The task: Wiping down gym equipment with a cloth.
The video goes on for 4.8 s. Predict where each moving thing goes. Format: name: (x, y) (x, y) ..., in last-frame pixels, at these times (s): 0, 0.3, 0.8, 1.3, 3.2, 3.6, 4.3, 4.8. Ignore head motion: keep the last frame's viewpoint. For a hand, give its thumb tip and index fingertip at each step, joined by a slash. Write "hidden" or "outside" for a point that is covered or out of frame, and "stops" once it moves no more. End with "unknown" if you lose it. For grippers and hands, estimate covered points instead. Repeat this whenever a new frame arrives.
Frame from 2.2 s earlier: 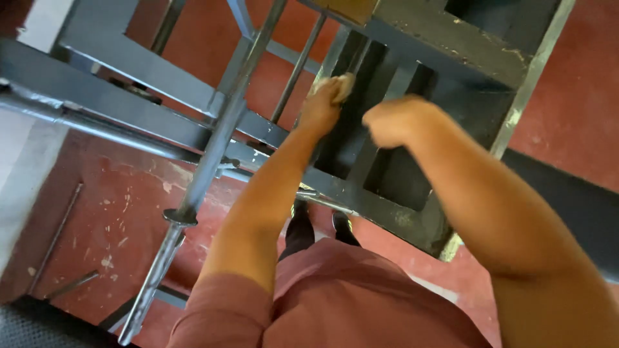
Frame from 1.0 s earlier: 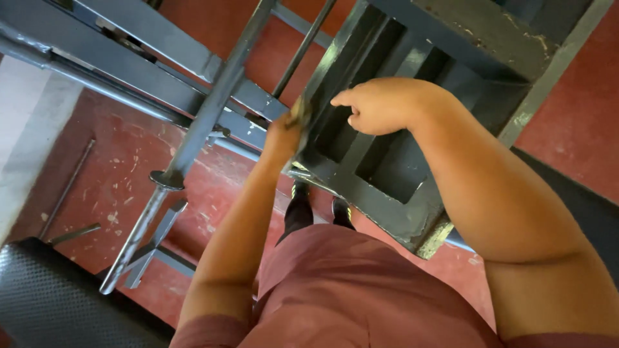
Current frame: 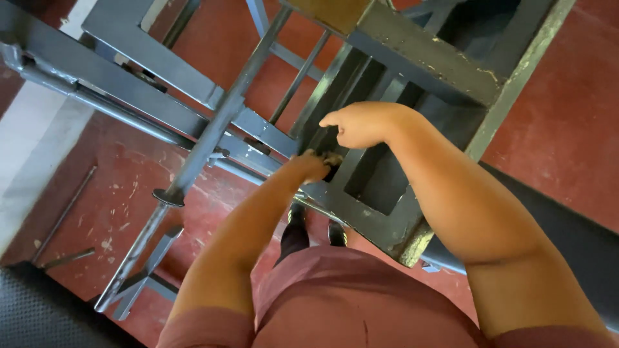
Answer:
grey-beige cleaning cloth: (327, 159) (326, 166) (321, 164) (347, 140) (298, 147) (294, 146) (357, 165) (312, 146)
left hand: (334, 166)/(326, 167) (333, 166)/(323, 171) (326, 162)/(329, 168) (369, 150)/(373, 132) (257, 146)/(287, 133) (278, 147)/(295, 136) (377, 137)/(379, 153) (297, 169)/(304, 145)
right hand: (346, 134)/(328, 126) (332, 140)/(320, 131) (344, 137)/(332, 140) (340, 122)/(320, 116) (300, 112)/(295, 99) (291, 101)/(283, 91) (298, 113)/(292, 97) (291, 124)/(282, 102)

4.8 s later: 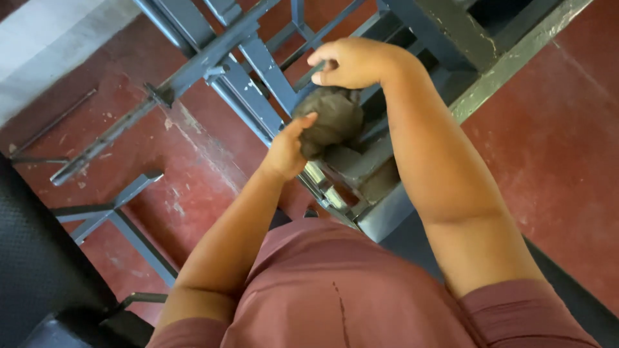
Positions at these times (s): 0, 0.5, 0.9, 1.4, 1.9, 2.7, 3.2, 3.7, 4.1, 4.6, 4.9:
grey-beige cleaning cloth: (329, 118) (376, 109) (367, 122) (321, 132) (364, 71) outside (149, 261) (187, 205) (357, 107) (347, 102) (388, 28)
left hand: (308, 136)/(322, 115) (309, 116)/(319, 102) (325, 123)/(342, 108) (265, 103)/(305, 90) (269, 168)/(277, 164) (222, 205)/(234, 205) (198, 217)/(210, 212) (235, 195)/(247, 189) (314, 142)/(306, 124) (330, 128)/(315, 99) (337, 135)/(314, 101)
right hand: (320, 85)/(316, 64) (405, 143)/(392, 120) (350, 136)/(346, 108) (325, 132)/(325, 122) (339, 31)/(300, 48) (106, 335)/(84, 344) (168, 319)/(168, 307) (186, 213)/(207, 206) (310, 134)/(311, 103) (319, 141)/(324, 101) (387, 38)/outside

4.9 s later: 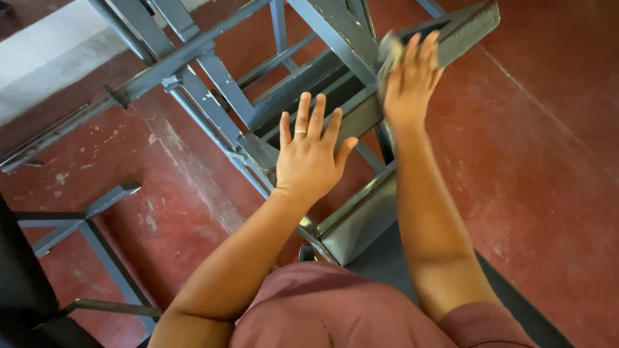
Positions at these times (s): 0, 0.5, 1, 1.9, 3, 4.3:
grey-beige cleaning cloth: (395, 60) (370, 60) (335, 21) (380, 77) (358, 102) (216, 198)
left hand: (353, 140)/(335, 111) (347, 143)/(331, 110) (340, 141)/(333, 110) (346, 150)/(338, 118) (325, 148)/(311, 106) (151, 203)/(198, 195)
right hand: (393, 68)/(414, 40) (351, 82)/(357, 48) (341, 51)/(327, 10) (376, 84)/(377, 69) (320, 122)/(324, 116) (257, 158)/(211, 169)

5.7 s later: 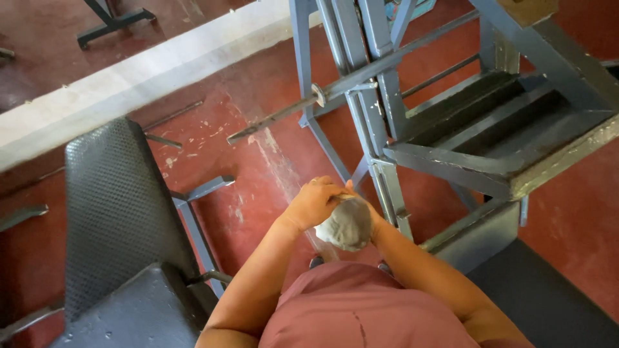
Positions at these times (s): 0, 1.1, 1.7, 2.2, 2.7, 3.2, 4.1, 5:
grey-beige cleaning cloth: (344, 222) (367, 121) (331, 35) (331, 42) (336, 50) (320, 2) (332, 31) (395, 117)
left hand: (337, 201)/(345, 197) (324, 75)/(318, 65) (319, 77)/(312, 73) (319, 76)/(314, 76) (322, 78)/(316, 80) (322, 76)/(317, 80) (323, 78)/(314, 66) (326, 77)/(319, 76)
right hand: (332, 175)/(330, 187) (362, 94)/(367, 93) (316, 48)/(324, 13) (314, 56)/(323, 22) (342, 51)/(336, 29) (306, 6)/outside (315, 52)/(327, 14) (394, 107)/(400, 98)

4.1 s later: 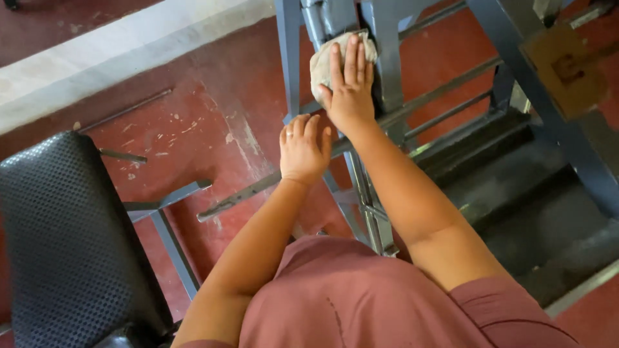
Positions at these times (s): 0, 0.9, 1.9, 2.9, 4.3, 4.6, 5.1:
grey-beige cleaning cloth: (339, 66) (408, 167) (373, 172) outside (446, 42) (419, 38) (407, 45)
left hand: (327, 131)/(316, 115) (332, 130)/(322, 126) (335, 129)/(328, 126) (391, 51)/(388, 15) (393, 44)/(390, 10) (394, 41)/(393, 10) (390, 41)/(386, 14)
right hand: (316, 87)/(333, 47) (408, 155)/(415, 143) (377, 172)/(375, 154) outside (436, 46)/(438, 37) (419, 45)/(421, 31) (399, 60)/(401, 50)

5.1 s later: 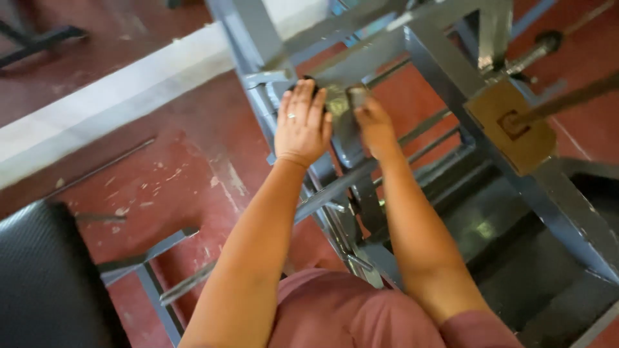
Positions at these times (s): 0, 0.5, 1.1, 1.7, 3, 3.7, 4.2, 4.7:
grey-beige cleaning cloth: (359, 99) (375, 147) (210, 222) (213, 208) (233, 179) (222, 127) (240, 125) outside
left hand: (329, 112)/(322, 87) (306, 149)/(297, 123) (246, 245)/(244, 241) (255, 242)/(259, 242) (219, 199)/(224, 199) (205, 137)/(210, 138) outside outside/(182, 21)
right hand: (353, 113)/(354, 103) (402, 142)/(389, 130) (213, 219)/(216, 207) (213, 210)/(222, 206) (248, 179)/(249, 171) (227, 134)/(228, 118) (216, 132)/(224, 137) outside

